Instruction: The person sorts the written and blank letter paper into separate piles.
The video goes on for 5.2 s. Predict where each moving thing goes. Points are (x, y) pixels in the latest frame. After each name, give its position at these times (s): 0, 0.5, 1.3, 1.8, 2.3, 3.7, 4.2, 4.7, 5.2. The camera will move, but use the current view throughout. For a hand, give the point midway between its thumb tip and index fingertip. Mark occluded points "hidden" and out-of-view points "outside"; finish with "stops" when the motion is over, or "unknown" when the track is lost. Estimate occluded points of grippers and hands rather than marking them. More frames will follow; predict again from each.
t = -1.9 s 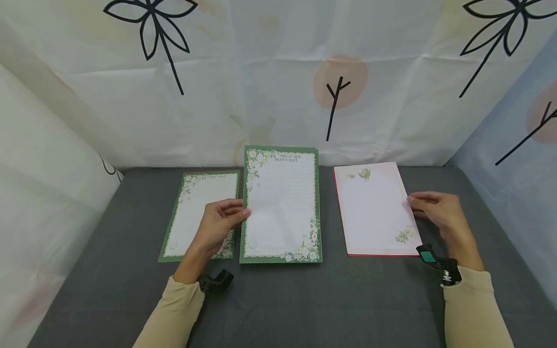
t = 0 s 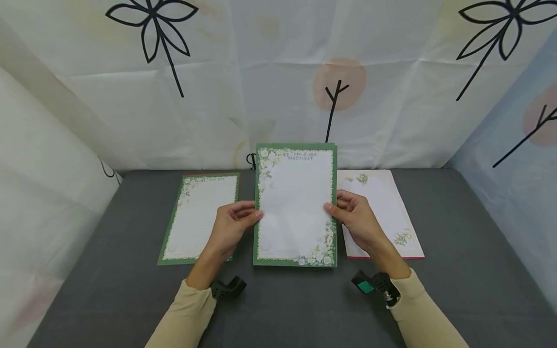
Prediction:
green-bordered letter paper: (296, 205) (294, 206) (290, 204) (284, 206) (256, 202) (202, 212) (200, 215) stops
white floral letter paper: hidden hidden (333, 194) (331, 204) (317, 204) (304, 200) stops
left hand: (257, 210) (258, 211) (254, 210) (245, 209) (218, 204) (167, 211) (163, 212) (161, 208) (197, 201)

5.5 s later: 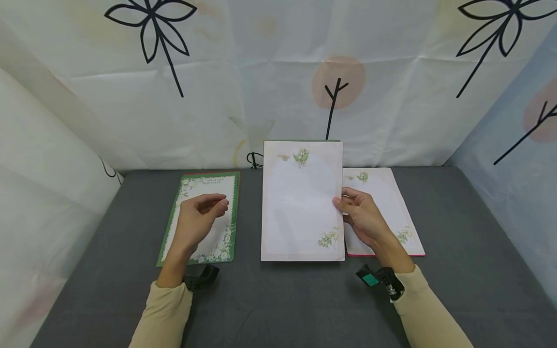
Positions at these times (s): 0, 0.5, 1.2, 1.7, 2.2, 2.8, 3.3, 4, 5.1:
white floral letter paper: (303, 201) (300, 203) (294, 206) (290, 204) (294, 203) (311, 195) (339, 191) (364, 193) (378, 203)
red-bordered letter paper: hidden hidden hidden hidden (252, 198) (261, 203) (278, 202) (284, 202) hidden
left hand: (223, 201) (254, 208) (257, 214) (255, 213) (255, 210) (252, 210) stops
right hand: (331, 195) (328, 196) (322, 200) (322, 208) (326, 207) (341, 199) (367, 195) (392, 194) (405, 200)

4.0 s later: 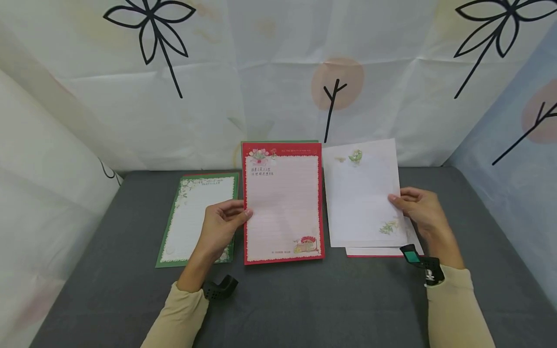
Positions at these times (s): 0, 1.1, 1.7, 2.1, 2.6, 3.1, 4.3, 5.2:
white floral letter paper: (363, 193) (376, 204) (375, 208) stops
right hand: (391, 194) (404, 200) (412, 194) (400, 191) (368, 193) (330, 203) (316, 208) (318, 204)

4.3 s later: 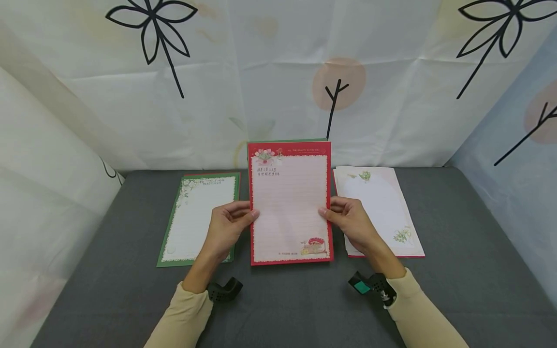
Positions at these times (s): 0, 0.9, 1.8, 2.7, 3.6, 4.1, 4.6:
red-bordered letter paper: (291, 203) (288, 201) (261, 198) (207, 200) (200, 216) stops
white floral letter paper: hidden (331, 197) (321, 194) (305, 193) stops
left hand: (254, 210) (251, 209) (224, 202) (172, 204) (167, 216) (164, 211) (191, 206)
right hand: (318, 209) (320, 204) (329, 201) stops

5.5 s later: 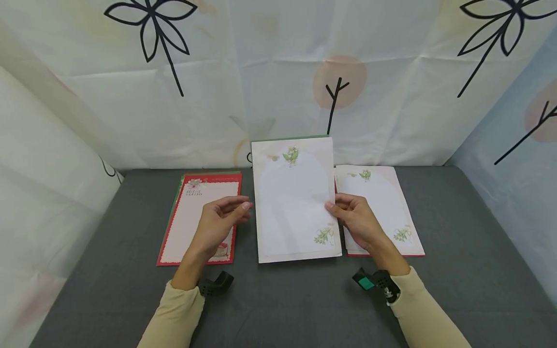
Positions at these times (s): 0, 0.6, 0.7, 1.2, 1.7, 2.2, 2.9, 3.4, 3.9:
white floral letter paper: (296, 199) (292, 202) (292, 202) (291, 201) (296, 200) (319, 193) (365, 192) (382, 199) (380, 208)
green-bordered letter paper: hidden hidden hidden hidden (250, 197) (266, 212) (280, 216) (278, 215) (277, 210)
left hand: (246, 204) (255, 211) (254, 211) (254, 212) (252, 210) (249, 208) (245, 206) stops
right hand: (324, 203) (320, 205) (320, 205) (323, 205) (328, 204) (351, 193) (396, 188) (412, 193) (416, 190)

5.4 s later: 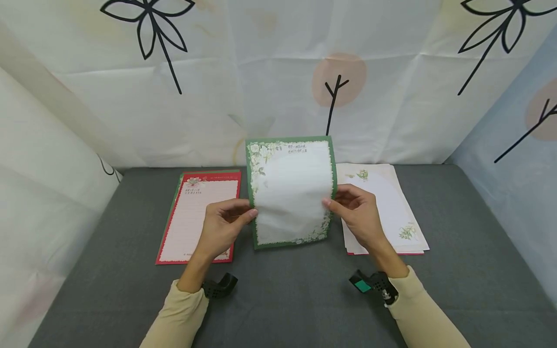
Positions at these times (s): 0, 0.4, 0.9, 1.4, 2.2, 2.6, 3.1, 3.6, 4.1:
green-bordered letter paper: (292, 193) (291, 198) (290, 200) (290, 200) (286, 201) (280, 202) (267, 196) (227, 207) hidden
left hand: (253, 212) (254, 210) (253, 210) (252, 209) (249, 209) (243, 208) (228, 204) (191, 209) unknown
right hand: (325, 199) (323, 201) (324, 200) (323, 201) (324, 200) (323, 201) (346, 204) (350, 203) unknown

